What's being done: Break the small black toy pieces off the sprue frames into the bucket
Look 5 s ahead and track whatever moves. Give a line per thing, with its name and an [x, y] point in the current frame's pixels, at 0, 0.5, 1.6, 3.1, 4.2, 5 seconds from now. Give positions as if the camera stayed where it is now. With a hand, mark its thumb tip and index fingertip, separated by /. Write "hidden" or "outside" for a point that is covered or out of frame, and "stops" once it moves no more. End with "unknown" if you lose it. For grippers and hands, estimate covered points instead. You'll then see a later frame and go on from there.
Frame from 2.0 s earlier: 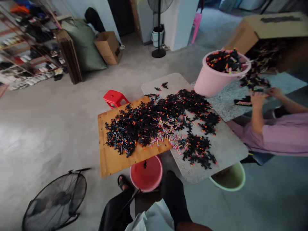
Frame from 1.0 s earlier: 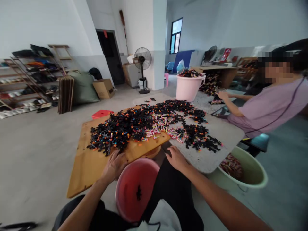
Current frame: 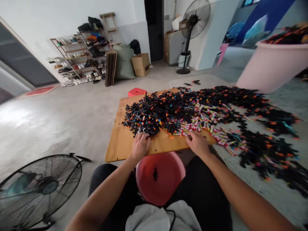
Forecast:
black toy gun piece: hidden [146, 131] [158, 145] [161, 163] hidden hidden
small pink and white tube: hidden [186, 139] [166, 145] [166, 161] hidden hidden
black toy gun piece: hidden hidden hidden hidden [175, 124] [165, 139]
left hand: [148, 139]/[149, 137] [149, 130]/[150, 127] [163, 147]/[165, 147] [165, 165]/[166, 170] [178, 126]/[176, 125] [169, 141]/[169, 143]
right hand: [187, 136]/[187, 137] [185, 141]/[187, 140] [168, 145]/[166, 144] [166, 158]/[165, 160] [177, 137]/[174, 132] [173, 139]/[173, 138]

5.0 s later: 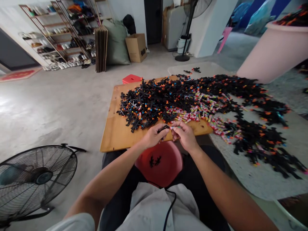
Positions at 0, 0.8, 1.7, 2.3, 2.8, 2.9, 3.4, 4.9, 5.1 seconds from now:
black toy gun piece: [164, 128] [160, 157] [158, 165] stops
small pink and white tube: [172, 128] [166, 151] hidden hidden hidden hidden hidden hidden hidden
black toy gun piece: hidden hidden [171, 120] [169, 127] [169, 130] [168, 131] [167, 133] hidden hidden
small pink and white tube: hidden hidden [179, 122] [175, 127] [174, 129] [174, 130] [174, 132] hidden hidden
black toy gun piece: hidden hidden hidden hidden hidden hidden hidden [167, 121] [165, 129]
left hand: [169, 131]/[168, 132] [164, 148]/[163, 148] [171, 123]/[173, 122] [172, 132]/[173, 125] [172, 134]/[174, 127] [172, 134]/[173, 128] [173, 138]/[172, 136] [164, 122]/[168, 117] [165, 124]/[167, 124]
right hand: [172, 128]/[172, 127] [168, 143]/[169, 147] [178, 124]/[177, 123] [176, 129]/[172, 128] [176, 130]/[173, 131] [176, 131]/[172, 132] [176, 132]/[171, 133] [175, 119]/[177, 120] [174, 120]/[176, 121]

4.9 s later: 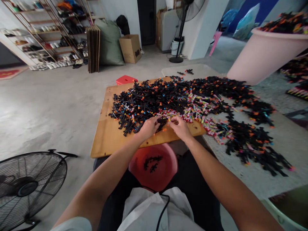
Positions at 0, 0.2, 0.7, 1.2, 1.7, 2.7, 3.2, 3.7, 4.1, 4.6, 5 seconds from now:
black toy gun piece: [161, 123] [160, 131] [160, 129] [163, 131] [160, 136] [157, 159] hidden hidden hidden hidden hidden
small pink and white tube: hidden [171, 121] [171, 126] [168, 130] [167, 134] [165, 163] hidden hidden hidden hidden hidden
black toy gun piece: hidden hidden hidden hidden hidden hidden [164, 118] [161, 122] stops
small pink and white tube: hidden hidden hidden hidden hidden hidden [173, 121] [169, 127] [165, 133] stops
left hand: [158, 124]/[162, 118] [159, 126]/[162, 126] [161, 131]/[161, 130] [165, 135]/[164, 131] [166, 139]/[166, 138] [165, 129]/[166, 129] [165, 122]/[164, 121] [163, 115]/[162, 119] [157, 114]/[158, 117] stops
right hand: [169, 121]/[171, 122] [168, 122]/[170, 123] [169, 126]/[171, 127] [168, 130]/[167, 129] [167, 136]/[165, 133] [174, 134]/[172, 137] [174, 122]/[174, 121] unknown

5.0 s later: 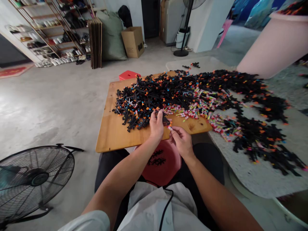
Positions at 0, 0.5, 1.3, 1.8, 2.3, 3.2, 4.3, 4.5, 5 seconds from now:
black toy gun piece: [165, 120] [165, 121] [154, 135] hidden hidden hidden hidden hidden hidden
small pink and white tube: [170, 128] [171, 128] [155, 149] hidden hidden hidden hidden hidden hidden
black toy gun piece: hidden hidden hidden [142, 118] [143, 120] [153, 123] [154, 125] [153, 125] [155, 131]
small pink and white tube: hidden hidden hidden [184, 114] [176, 126] [168, 129] [163, 133] [161, 134] [160, 143]
left hand: [161, 109]/[161, 111] [161, 112]/[161, 115] [157, 134]/[156, 138] [152, 124]/[150, 121] [147, 126]/[148, 124] [149, 116]/[151, 120] [149, 117]/[150, 122] [148, 118]/[150, 121] [152, 120]/[153, 128]
right hand: [170, 130]/[169, 129] [173, 132]/[171, 127] [183, 125]/[181, 123] [187, 120]/[184, 118] [176, 128]/[175, 126] [165, 129]/[166, 129] [164, 133]/[163, 133] [162, 134]/[161, 134] [161, 141]/[161, 143]

